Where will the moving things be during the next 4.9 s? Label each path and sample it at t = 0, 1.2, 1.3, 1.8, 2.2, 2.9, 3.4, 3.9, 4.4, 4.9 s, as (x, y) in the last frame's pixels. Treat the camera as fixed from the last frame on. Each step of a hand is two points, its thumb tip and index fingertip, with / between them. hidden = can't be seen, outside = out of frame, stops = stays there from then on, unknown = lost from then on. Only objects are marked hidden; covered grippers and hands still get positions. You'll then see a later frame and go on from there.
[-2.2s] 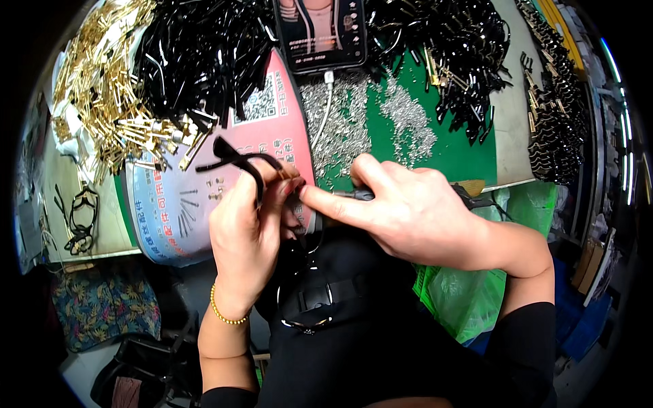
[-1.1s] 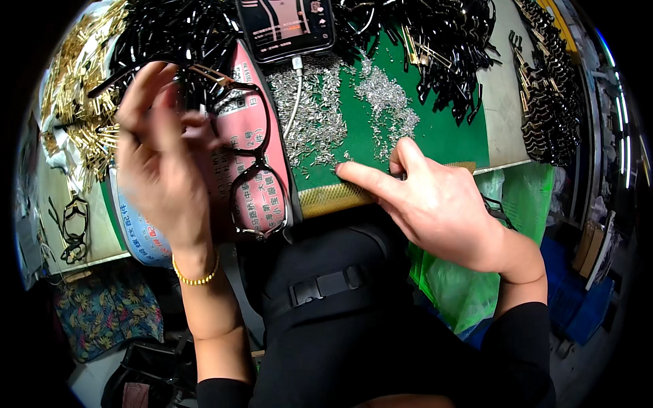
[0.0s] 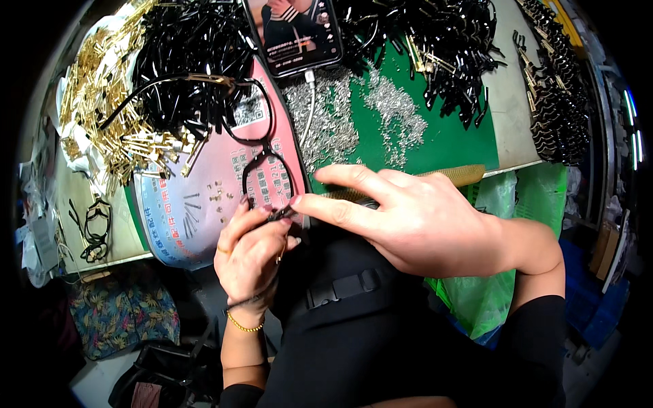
black eyeglass frame: (267, 147) (269, 142) (269, 141) (267, 138) (268, 143) (167, 279) (94, 265) (82, 280) (80, 260) (89, 213)
black and gold temple arm: (163, 80) (154, 83) (160, 83) (155, 81) (156, 91) (112, 221) (90, 199) (90, 205) (94, 194) hidden
black and gold temple arm: (267, 280) (238, 247) (244, 246) (259, 282) (257, 282) (106, 261) (55, 243) (59, 256) (63, 242) hidden
black electric screwdriver: hidden (454, 189) (454, 189) (452, 189) (433, 184) (370, 196) hidden hidden hidden (402, 189)
left hand: (298, 238)/(285, 238) (271, 223)/(265, 219) (271, 222)/(266, 223) (292, 242)/(275, 232) (295, 239)/(273, 230) (209, 262)/(188, 239) (109, 213)/(102, 221) (88, 222)/(93, 232) (103, 230)/(96, 232) (94, 200)/(90, 223)
right hand: (377, 225)/(312, 199) (366, 218)/(307, 207) (366, 219)/(308, 207) (361, 219)/(305, 205) (332, 215)/(306, 199) (347, 213)/(340, 200) (400, 160)/(402, 181) (425, 152)/(421, 145) (430, 138)/(423, 162) (406, 182)/(387, 178)

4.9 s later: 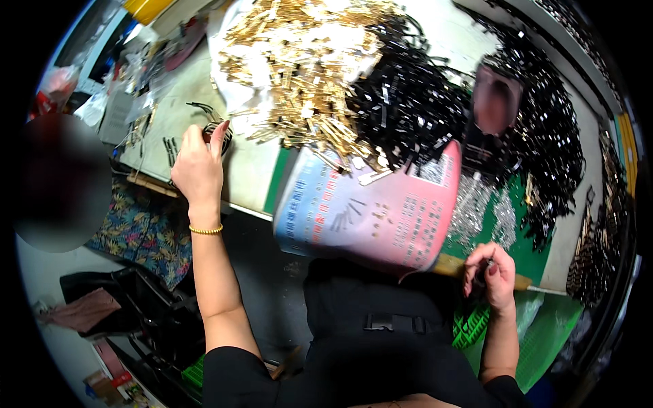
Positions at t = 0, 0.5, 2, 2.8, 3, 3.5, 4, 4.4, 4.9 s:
black electric screwdriver: (482, 273) (500, 289) (544, 184) (525, 279) (517, 279) (506, 290) (499, 287) (493, 285) (486, 282)
black and gold temple arm: hidden hidden hidden (511, 274) (503, 274) (494, 284) (479, 232) (470, 227) (461, 224)
left hand: (224, 128)/(201, 142) (321, 166)/(305, 174) (358, 158)/(357, 146) (458, 286)/(465, 280) (456, 288)/(465, 280) (457, 288)/(461, 285) (454, 262)/(463, 242) (452, 261)/(457, 243) (444, 255)/(451, 243)
right hand: (490, 269)/(472, 262) (490, 282)/(488, 275) (536, 195)/(543, 194) (503, 274)/(504, 269) (497, 273)/(496, 270) (483, 282)/(486, 278) (496, 282)/(490, 258) (497, 284)/(491, 258) (482, 277)/(468, 252)

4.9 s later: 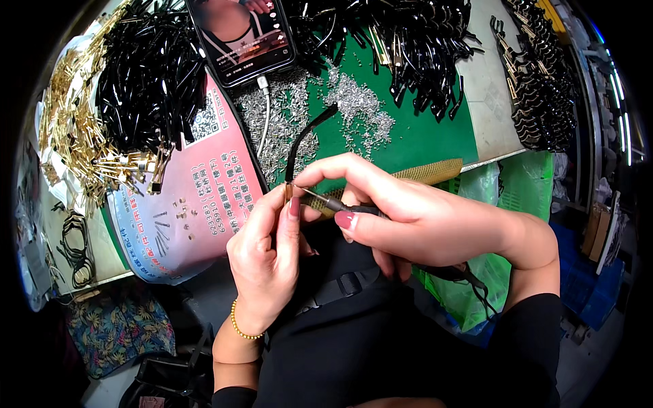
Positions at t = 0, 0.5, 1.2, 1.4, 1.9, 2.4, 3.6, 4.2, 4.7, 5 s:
black electric screwdriver: (367, 213) (363, 212) (154, 126) (142, 109) (430, 194) (376, 216) (411, 191) (397, 201) hidden hidden
black and gold temple arm: (294, 151) (324, 154) (169, 185) (144, 216) (240, 304) (312, 328) (297, 303) (282, 298) (256, 217) (237, 262)
black and gold temple arm: hidden hidden hidden hidden hidden (338, 216) (383, 183) (366, 195) (304, 125) (290, 155)
left hand: (293, 205)/(297, 183) (293, 211)/(286, 179) (162, 174)/(152, 180) (136, 183)/(128, 174) (257, 223)/(267, 205) (319, 230)/(314, 205) (325, 226)/(326, 226) (318, 226)/(326, 226) (314, 184)/(318, 177) (304, 204)/(307, 199)
right hand: (346, 215)/(319, 184) (345, 230)/(331, 182) (171, 141)/(174, 122) (162, 142)/(172, 118) (385, 224)/(367, 180) (336, 249)/(334, 218) (364, 199)/(358, 201) (381, 212)/(379, 185) (405, 185)/(372, 159) (404, 186)/(372, 161)

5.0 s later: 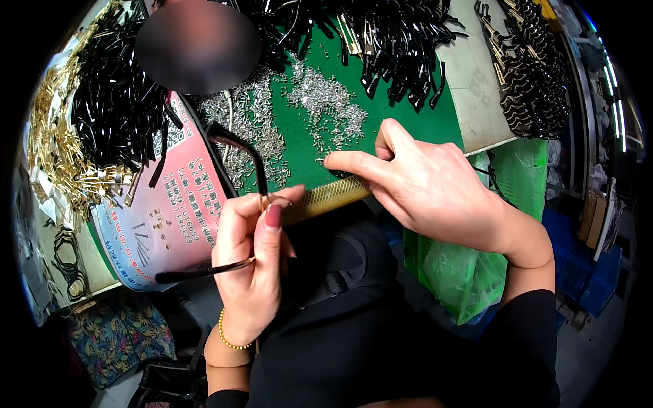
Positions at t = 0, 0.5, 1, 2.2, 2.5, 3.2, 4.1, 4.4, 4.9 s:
black electric screwdriver: hidden hidden hidden (343, 212) (411, 3) (287, 248) (341, 170) (329, 187) (292, 190)
black and gold temple arm: (209, 271) (198, 254) (196, 256) (286, 261) (105, 253) (158, 247) (117, 192) (149, 198) (177, 197)
black and gold temple arm: (255, 158) (247, 141) (247, 146) (288, 153) (142, 174) (140, 179) (100, 156) (133, 168) (175, 168)
black eyeglass frame: hidden hidden hidden hidden hidden (216, 210) (220, 213) (235, 261) (237, 259)
left hand: (271, 209)/(276, 203) (257, 203)/(262, 178) (255, 205)/(261, 180) (268, 204)/(265, 176) (146, 215)/(144, 193) (175, 213)/(169, 188) (142, 168)/(146, 145) (183, 191)/(181, 177) (201, 198)/(200, 182)
right hand: (382, 183)/(345, 159) (375, 180)/(339, 156) (380, 184)/(340, 162) (319, 227)/(308, 172) (384, 13)/(397, 13) (268, 264)/(278, 244) (357, 187)/(289, 165) (335, 214)/(268, 194) (309, 211)/(245, 199)

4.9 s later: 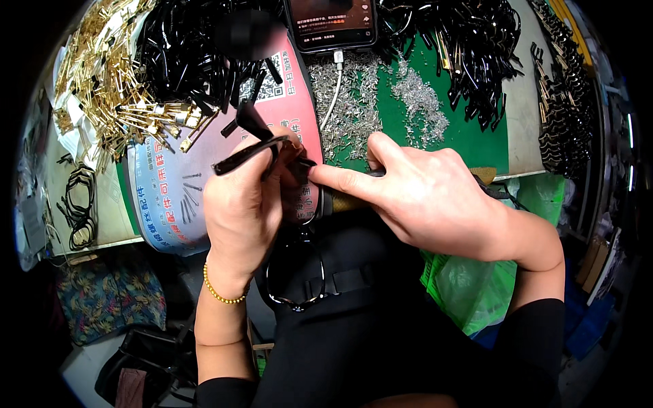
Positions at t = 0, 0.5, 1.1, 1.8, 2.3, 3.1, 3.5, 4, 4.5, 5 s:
black electric screwdriver: (377, 172) (375, 163) (465, 163) (439, 163) (424, 163) (467, 196) (466, 194) (462, 194) (465, 195) (445, 181)
black and gold temple arm: (250, 153) (249, 129) (253, 122) (131, 137) (167, 199) (233, 272) (236, 279) (248, 245) (249, 265) (242, 272)
black and gold temple arm: (255, 122) (249, 106) (259, 97) (205, 25) (205, 25) (175, 25) (178, 23) (170, 44) (171, 36) (182, 43)
black eyeglass frame: (302, 231) (301, 229) (304, 229) (279, 154) (279, 154) (281, 127) (281, 127) (277, 121) stops
left hand: (275, 160)/(283, 143) (275, 148)/(278, 134) (277, 147)/(281, 136) (162, 120)/(164, 91) (207, 195)/(205, 187) (287, 222)/(271, 219) (289, 225)/(276, 219) (275, 209)/(273, 202) (281, 214)/(275, 209) (271, 211)/(266, 210)
right hand: (385, 195)/(330, 171) (372, 181)/(316, 158) (353, 165)/(323, 137) (421, 178)/(392, 147) (426, 180)/(379, 141) (371, 212)/(311, 195) (370, 213)/(312, 197) (370, 210)/(311, 192) (370, 210)/(312, 189) (333, 209)/(311, 186)

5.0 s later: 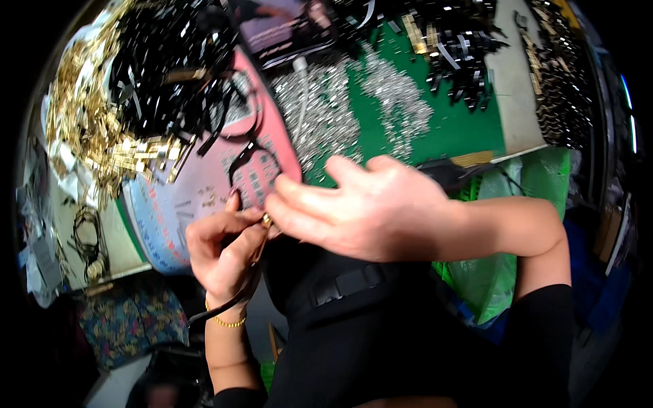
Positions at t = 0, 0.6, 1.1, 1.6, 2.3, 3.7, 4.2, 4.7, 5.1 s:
black electric screwdriver: (434, 173) (474, 75) (511, 78) (530, 140) (455, 188) hidden (419, 179) (415, 189) (412, 201)
black and gold temple arm: (243, 289) (113, 281) hidden hidden hidden hidden hidden hidden hidden
black and gold temple arm: (143, 87) (116, 191) hidden hidden hidden hidden hidden hidden hidden
black eyeglass frame: (251, 143) (149, 251) (90, 222) (87, 240) stops
black and gold temple arm: hidden hidden hidden (515, 107) (434, 186) (320, 126) (329, 126) (353, 122) (355, 138)
left hand: (264, 226)/(256, 227) (167, 220)/(154, 227) (91, 218)/(83, 220) (78, 176)/(75, 171) (375, 222)/(375, 218) (322, 186)/(330, 168) (330, 182)/(335, 163) (337, 183)/(335, 156) (318, 192)/(308, 161)
right hand: (321, 218)/(295, 198) (463, 60)/(473, 52) (491, 71)/(490, 59) (495, 129)/(497, 124) (405, 205)/(395, 195) (436, 167)/(406, 140) (412, 185)/(375, 148) (400, 201)/(371, 161) (394, 213)/(380, 159)

